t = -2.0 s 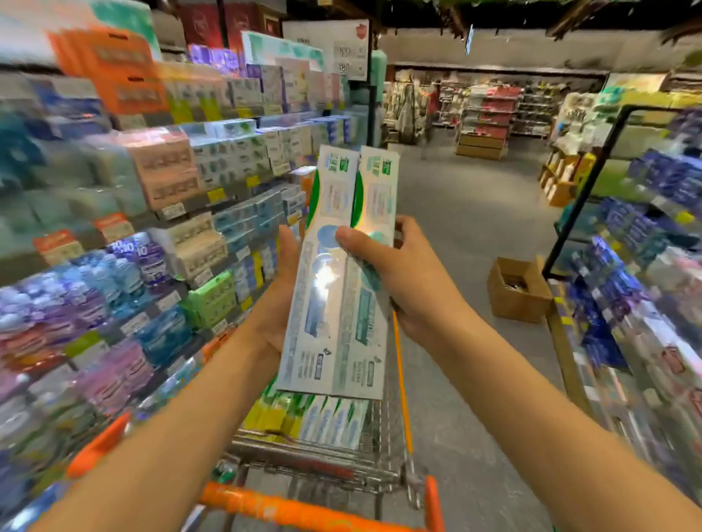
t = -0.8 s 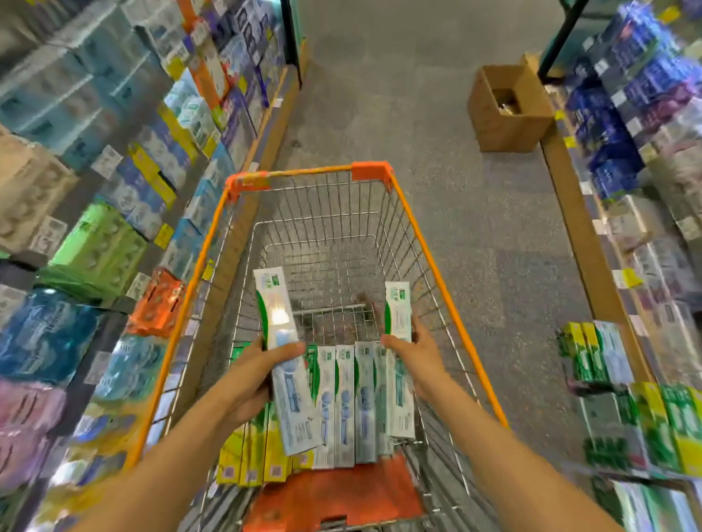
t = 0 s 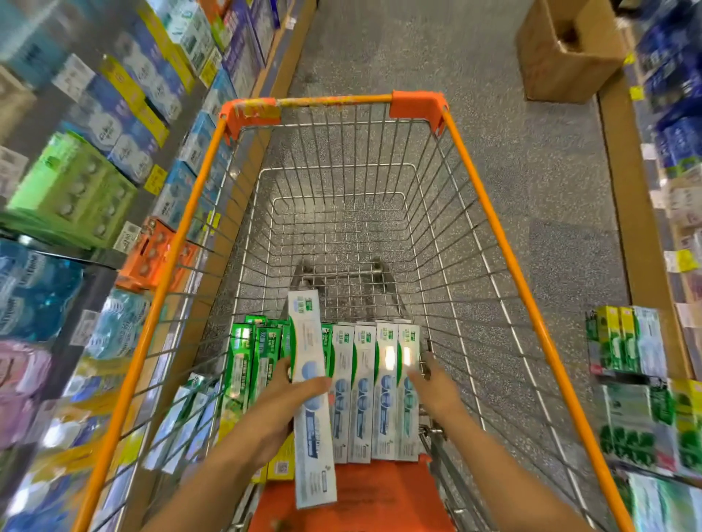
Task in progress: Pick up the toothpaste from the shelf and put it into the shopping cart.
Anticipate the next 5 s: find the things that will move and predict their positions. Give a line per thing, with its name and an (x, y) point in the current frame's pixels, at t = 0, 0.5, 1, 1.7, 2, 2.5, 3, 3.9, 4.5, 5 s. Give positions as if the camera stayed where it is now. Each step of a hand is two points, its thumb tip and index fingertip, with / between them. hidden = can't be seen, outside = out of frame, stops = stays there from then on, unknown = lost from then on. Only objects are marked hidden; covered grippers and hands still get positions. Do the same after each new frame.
white and blue toothpaste box: (311, 397) (357, 392) (341, 403) hidden hidden hidden hidden hidden hidden hidden
white and teal toothpaste box: hidden hidden hidden hidden hidden outside outside (620, 513) (630, 507) outside
left hand: (331, 382)/(288, 349) (375, 412)/(341, 383) (340, 429)/(336, 399) unknown
right hand: (408, 365)/(420, 353) (333, 367)/(357, 361) (314, 380)/(360, 356) unknown

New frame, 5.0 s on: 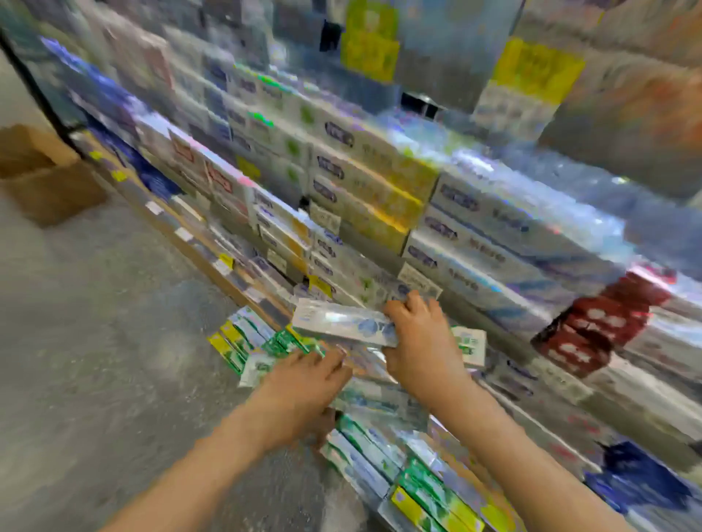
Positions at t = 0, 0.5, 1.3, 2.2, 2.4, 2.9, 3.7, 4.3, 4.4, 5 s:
white and blue toothpaste box: (386, 331) hidden hidden hidden hidden hidden hidden hidden hidden outside
white and teal toothpaste box: (335, 389) hidden hidden hidden hidden hidden outside outside outside outside

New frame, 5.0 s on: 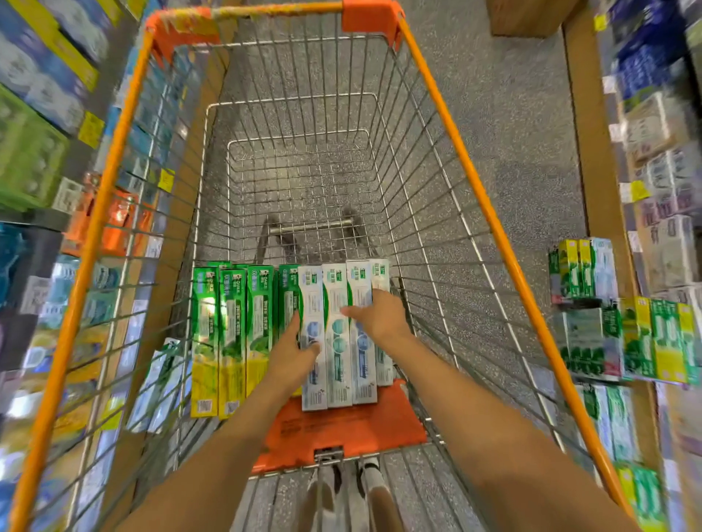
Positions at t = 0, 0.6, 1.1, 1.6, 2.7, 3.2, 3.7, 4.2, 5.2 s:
mint green Darlie toothpaste box: hidden hidden hidden (620, 424) (620, 424) (620, 424) (640, 422) outside hidden
white and blue toothpaste box: hidden hidden hidden (610, 428) (610, 428) (610, 428) (628, 429) outside hidden
left hand: (319, 340)/(294, 307) (443, 288)/(430, 230) outside outside (601, 418)/(644, 418) (586, 412)/(623, 408) (626, 427)/(646, 411) outside unknown
right hand: (340, 306)/(367, 298) outside unknown

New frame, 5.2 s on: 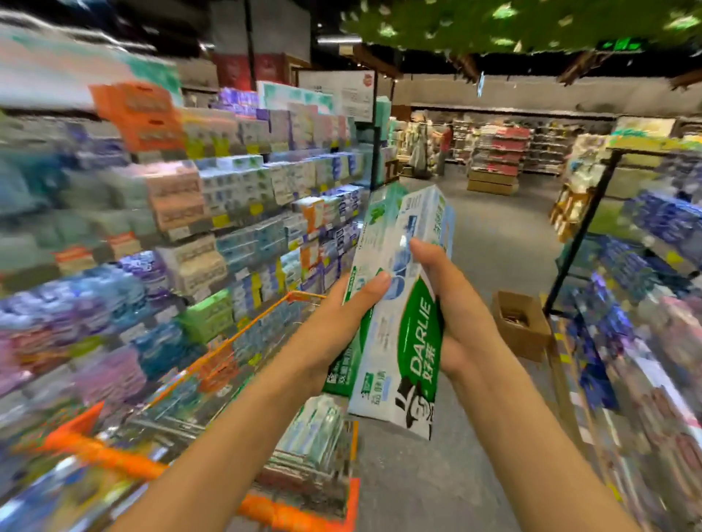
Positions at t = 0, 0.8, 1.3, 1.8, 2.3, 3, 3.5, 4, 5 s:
mint green Darlie toothpaste box: (364, 285) (181, 263) (202, 295) (243, 328) (267, 358) (275, 362) (269, 365) (277, 382) (277, 399)
white and blue toothpaste box: (406, 310) (225, 277) (233, 319) (306, 356) (327, 423) (307, 415) (321, 435) (327, 448) (323, 448)
left hand: (398, 276)/(387, 263) (209, 274)/(227, 268) (221, 310)/(217, 291) (254, 335)/(252, 327) (278, 364)/(268, 356) (284, 367)/(273, 358) (279, 369)/(268, 363) (287, 387)/(277, 379) (277, 399)/(272, 397)
right hand: (403, 245)/(368, 242) (214, 241)/(204, 247) (202, 278)/(241, 301) (293, 332)/(303, 339) (317, 394)/(329, 401) (301, 420)/(310, 405) (312, 439)/(300, 429) (328, 453)/(311, 435) (328, 461)/(308, 431)

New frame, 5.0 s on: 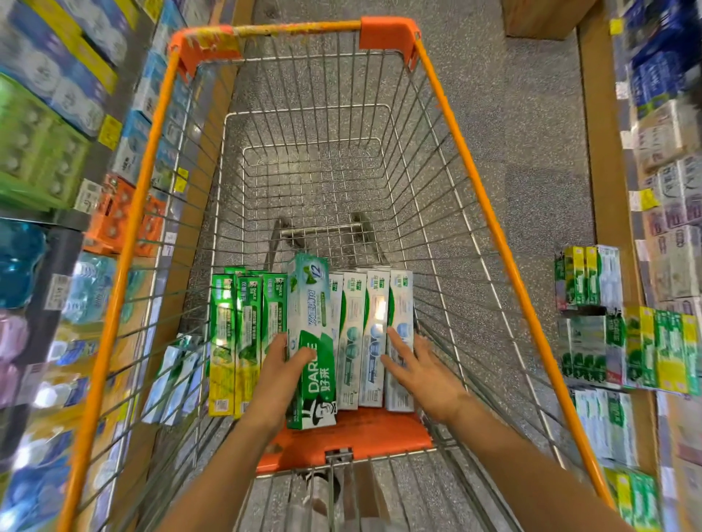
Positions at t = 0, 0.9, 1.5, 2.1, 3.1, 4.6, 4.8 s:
mint green Darlie toothpaste box: (313, 341) (313, 340) (320, 333) (295, 338) (277, 421) hidden hidden
left hand: (315, 345)/(290, 323) (301, 329)/(315, 331) (331, 357)/(302, 324) (306, 362)/(280, 332) (255, 378)/(253, 314) outside outside
right hand: (433, 378)/(377, 342) (318, 335)/(313, 328) (328, 344)/(318, 360) (306, 349)/(303, 352) (391, 379)/(404, 340) outside outside

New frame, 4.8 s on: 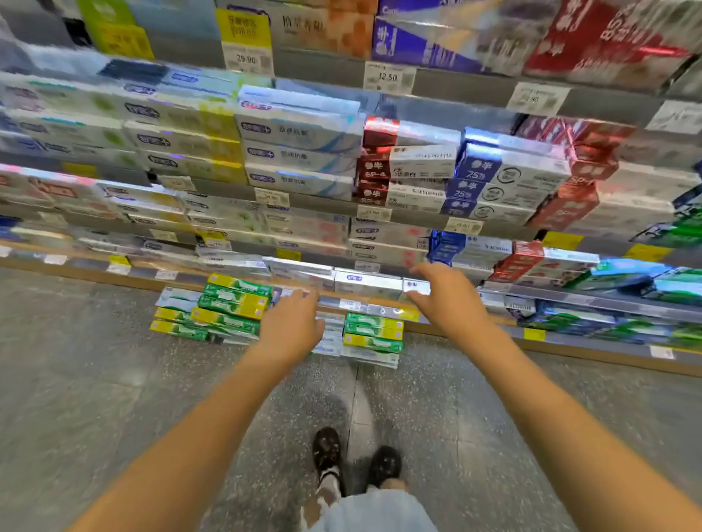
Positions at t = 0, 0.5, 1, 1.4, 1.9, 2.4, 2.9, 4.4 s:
green and yellow toothpaste box: (373, 343) (373, 343) (373, 343) (376, 348) (363, 341) (349, 337) (350, 338) hidden
green and yellow toothpaste box: (373, 331) (373, 331) (373, 331) (373, 331) (373, 331) (375, 334) (383, 330) outside
left hand: (322, 312)/(315, 297) (359, 330)/(352, 316) (362, 344)/(358, 328) (373, 339)/(365, 323) (365, 325)/(369, 324) (351, 321)/(352, 322) (358, 325)/(355, 320) outside
right hand: (408, 287)/(413, 267) (408, 321)/(410, 311) (378, 345)/(380, 332) (378, 349)/(373, 334) (373, 326)/(363, 318) (372, 338)/(374, 321) (382, 329)/(374, 320) unknown

